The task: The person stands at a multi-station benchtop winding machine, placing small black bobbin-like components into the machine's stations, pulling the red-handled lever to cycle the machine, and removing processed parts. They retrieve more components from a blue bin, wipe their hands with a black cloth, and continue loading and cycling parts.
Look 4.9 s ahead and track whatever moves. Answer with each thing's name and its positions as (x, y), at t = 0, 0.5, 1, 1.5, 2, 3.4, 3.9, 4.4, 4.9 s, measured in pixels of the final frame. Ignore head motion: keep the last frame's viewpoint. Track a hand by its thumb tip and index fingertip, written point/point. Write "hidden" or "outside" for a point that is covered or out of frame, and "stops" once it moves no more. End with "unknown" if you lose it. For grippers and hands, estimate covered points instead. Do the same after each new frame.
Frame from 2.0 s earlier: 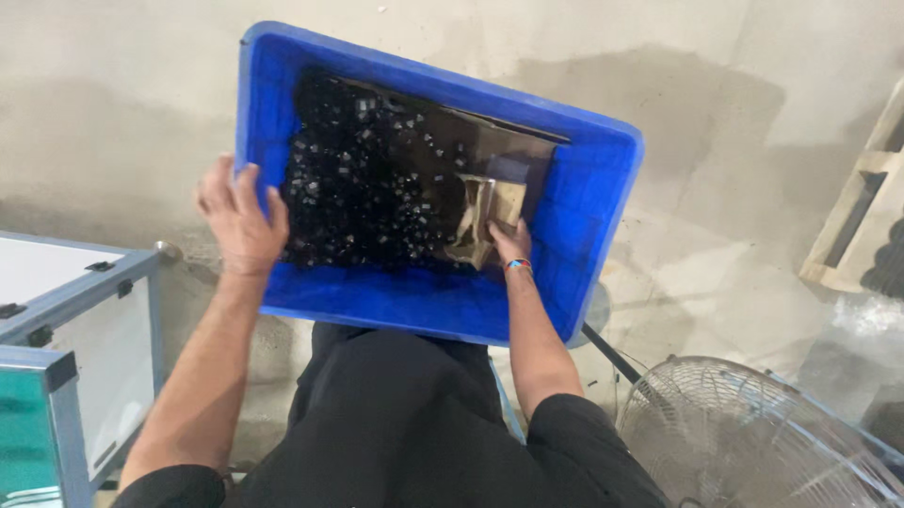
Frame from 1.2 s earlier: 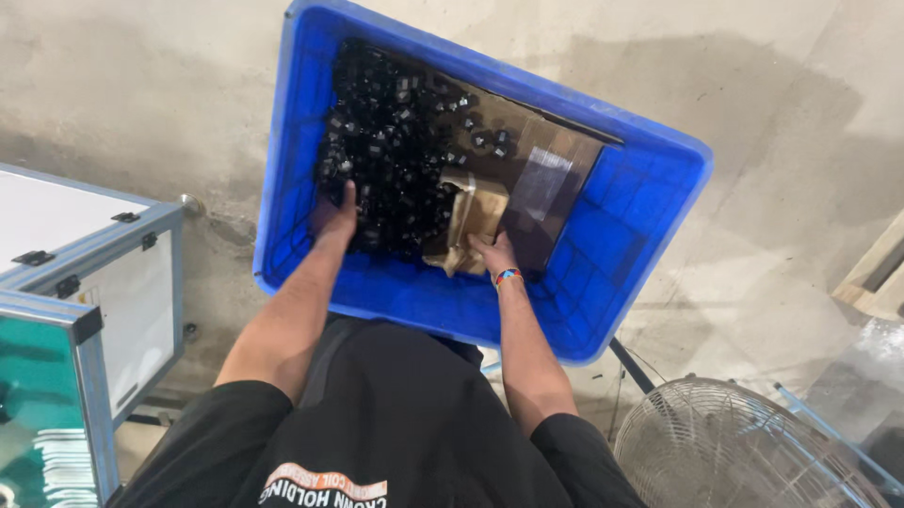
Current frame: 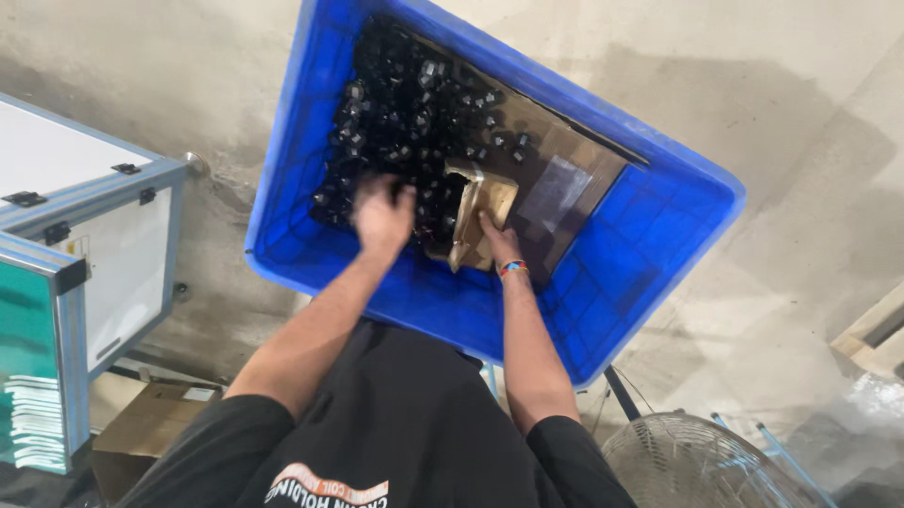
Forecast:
left hand: (420, 176)/(394, 161) (338, 141)/(304, 159) (394, 155)/(344, 157) (444, 184)/(409, 167) (387, 130)/(334, 101) (466, 199)/(445, 184) (364, 152)/(306, 154) (409, 164)/(368, 158) (449, 185)/(416, 168)
right hand: (464, 185)/(472, 197) (465, 95)/(516, 67) (469, 164)/(467, 180) (464, 163)/(466, 179) (470, 171)/(471, 179) (468, 171)/(469, 177) (464, 170)/(468, 170) (464, 171)/(469, 176) (475, 180)/(471, 179)

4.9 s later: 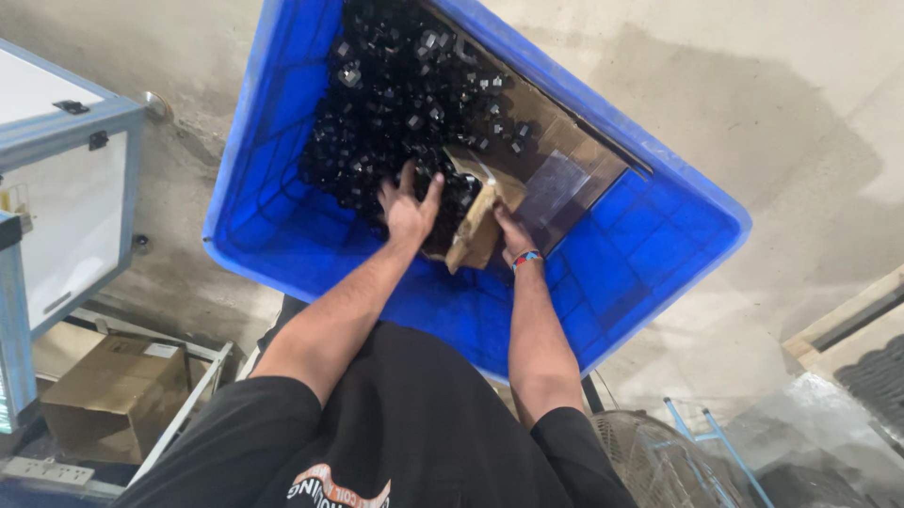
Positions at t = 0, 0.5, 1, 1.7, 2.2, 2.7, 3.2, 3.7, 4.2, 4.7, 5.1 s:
small cardboard box: (477, 209) (515, 222) (529, 226) (521, 216) (521, 216) hidden hidden hidden hidden hidden hidden
left hand: (451, 168)/(416, 144) (507, 231)/(491, 181) (525, 254)/(534, 218) (363, 302)/(375, 273) (170, 342)/(174, 344) (142, 386)/(162, 377) (77, 412)/(99, 404) outside outside outside outside
right hand: (483, 171)/(477, 165) (539, 187)/(517, 191) (549, 228)/(556, 233) (548, 249)/(590, 235) (270, 245)/(261, 226) (263, 252)/(283, 239) outside outside outside outside outside

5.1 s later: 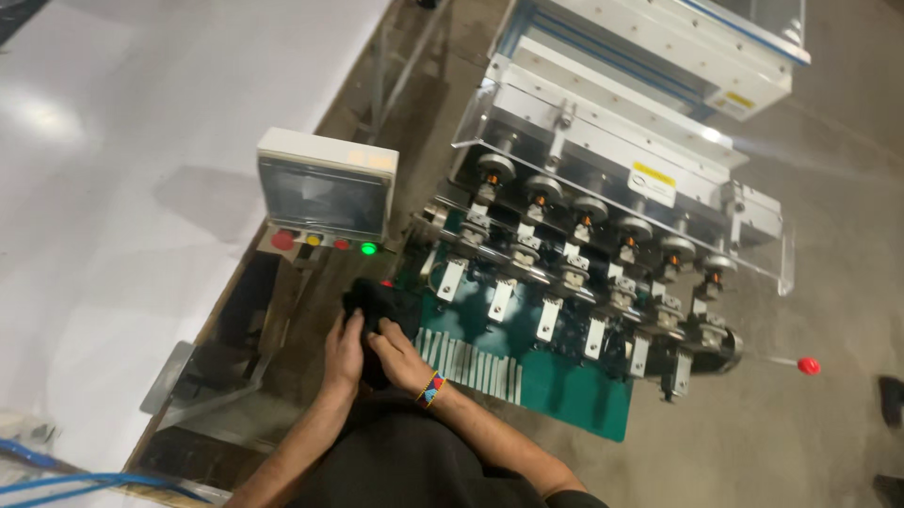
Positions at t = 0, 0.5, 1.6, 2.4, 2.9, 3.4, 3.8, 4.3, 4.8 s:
black cloth: (379, 313) (398, 305) (157, 324) (170, 306) (170, 306) (170, 306) hidden hidden hidden
long red-knobbed lever: (787, 361) (787, 361) (787, 361) (785, 367) (758, 372) (765, 372) stops
short red-knobbed lever: (387, 285) (387, 285) (387, 285) (379, 285) (374, 284) (380, 295) (381, 292) (373, 297) (373, 297)
left hand: (360, 303)/(369, 295) (388, 346)/(406, 322) (101, 307)/(103, 318) (373, 258)/(370, 268) (372, 260)/(377, 281) (339, 250)/(352, 248) (346, 242)/(360, 252) (422, 413)/(409, 422) (426, 389)/(420, 396)
right hand: (369, 335)/(370, 319) (399, 308)/(393, 307) (360, 420)/(355, 396) (816, 354)/(798, 355) (761, 357)/(764, 370) (688, 373)/(673, 368) (680, 351)/(672, 346) (549, 394)/(551, 386) (548, 351)/(546, 344)

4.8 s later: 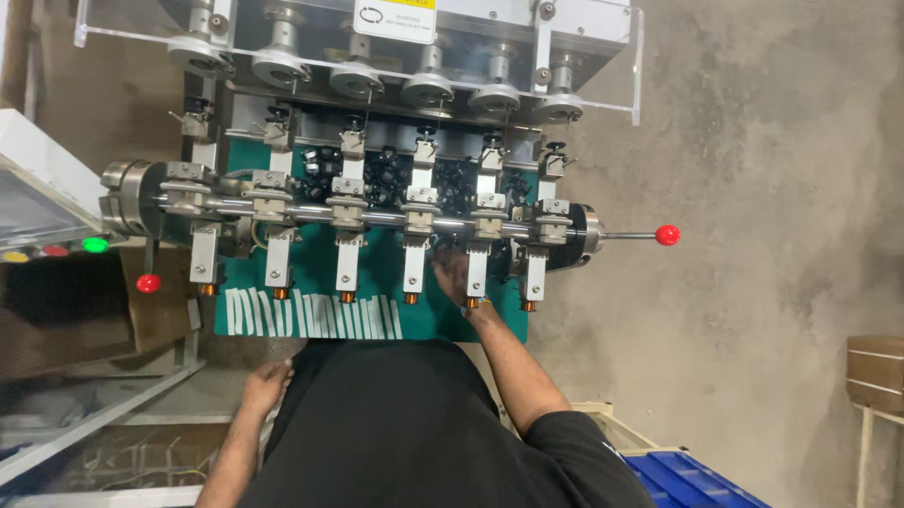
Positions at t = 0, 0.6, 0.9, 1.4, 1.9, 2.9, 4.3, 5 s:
black-handled scissors: hidden hidden hidden (395, 320) (345, 319) (432, 359) (599, 220) (609, 226)
left hand: (297, 346)/(300, 351) (305, 344)/(308, 357) (289, 334)/(293, 351) (258, 355)/(265, 370) (242, 360)/(254, 367) (313, 357)/(312, 359) (564, 175)/(552, 178) (511, 178)/(493, 182)
right hand: (434, 261)/(433, 253) (481, 234)/(513, 214) (500, 244)/(504, 246) (375, 327)/(402, 314) (331, 333)/(352, 311) (431, 380)/(433, 352) (602, 231)/(608, 197) (610, 260)/(613, 202)

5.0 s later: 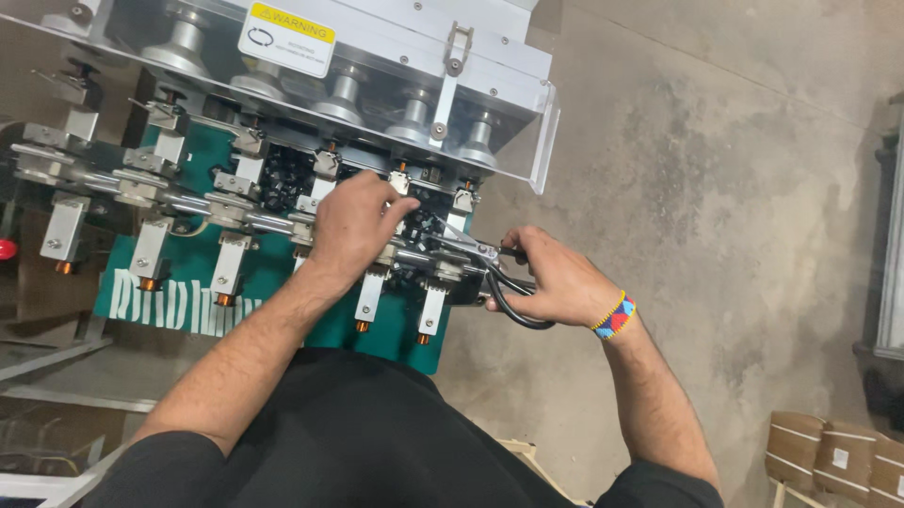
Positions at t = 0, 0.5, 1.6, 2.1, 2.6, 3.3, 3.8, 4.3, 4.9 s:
black-handled scissors: (497, 272) (424, 247) (181, 194) (54, 157) outside outside (93, 322) (355, 288) (401, 296)
left hand: (412, 206)/(396, 207) (394, 195)/(380, 196) (278, 155)/(264, 157) (181, 131)/(170, 130) (188, 133)/(180, 136) (122, 107)/(113, 108) (101, 103)/(97, 106) (42, 126)/(44, 123) (411, 343)/(414, 317)
right hand: (489, 307)/(508, 248) (452, 266)/(454, 227) (301, 232)/(316, 178) (232, 231)/(255, 158) (217, 226)/(222, 181) (134, 195)/(151, 147) (225, 361)/(232, 337) (383, 294)/(398, 288) (315, 396)/(319, 380)

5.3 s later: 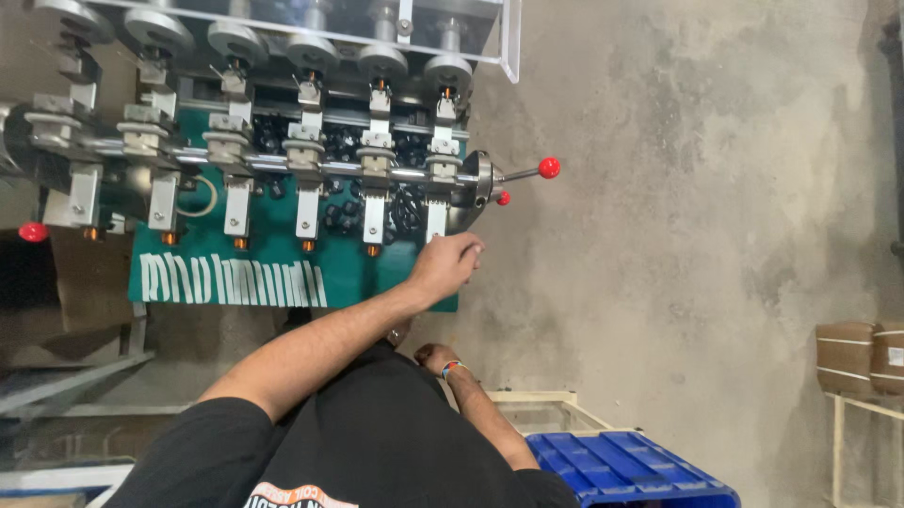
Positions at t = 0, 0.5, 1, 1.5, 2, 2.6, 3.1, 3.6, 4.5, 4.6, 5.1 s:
copper-wound black bobbin: (433, 254) (433, 258) (351, 306) (191, 295) (178, 284) (231, 272) (234, 274) (191, 314) (218, 292) (214, 291) (248, 316)
white tape strip: hidden hidden hidden hidden hidden hidden (314, 285) (301, 283) (272, 309) (276, 306) (296, 310)
left hand: (478, 252)/(481, 251) (405, 311)/(405, 309) (329, 323)/(337, 307) (254, 299)/(269, 283) (242, 296)/(253, 279) (278, 286)/(281, 262) (269, 284)/(259, 266) (246, 327)/(231, 296) (271, 304)/(276, 278) (273, 301)/(284, 280) (286, 318)/(300, 292)
right hand: (404, 350)/(407, 347) (451, 263)/(435, 262) (386, 287)/(373, 308) (303, 294)/(271, 334) (261, 295)/(253, 288) (302, 289)/(301, 306) (318, 304)/(322, 294) (290, 256)/(292, 246) (274, 331)/(270, 334) (288, 331)/(288, 331) (315, 293)/(314, 282)

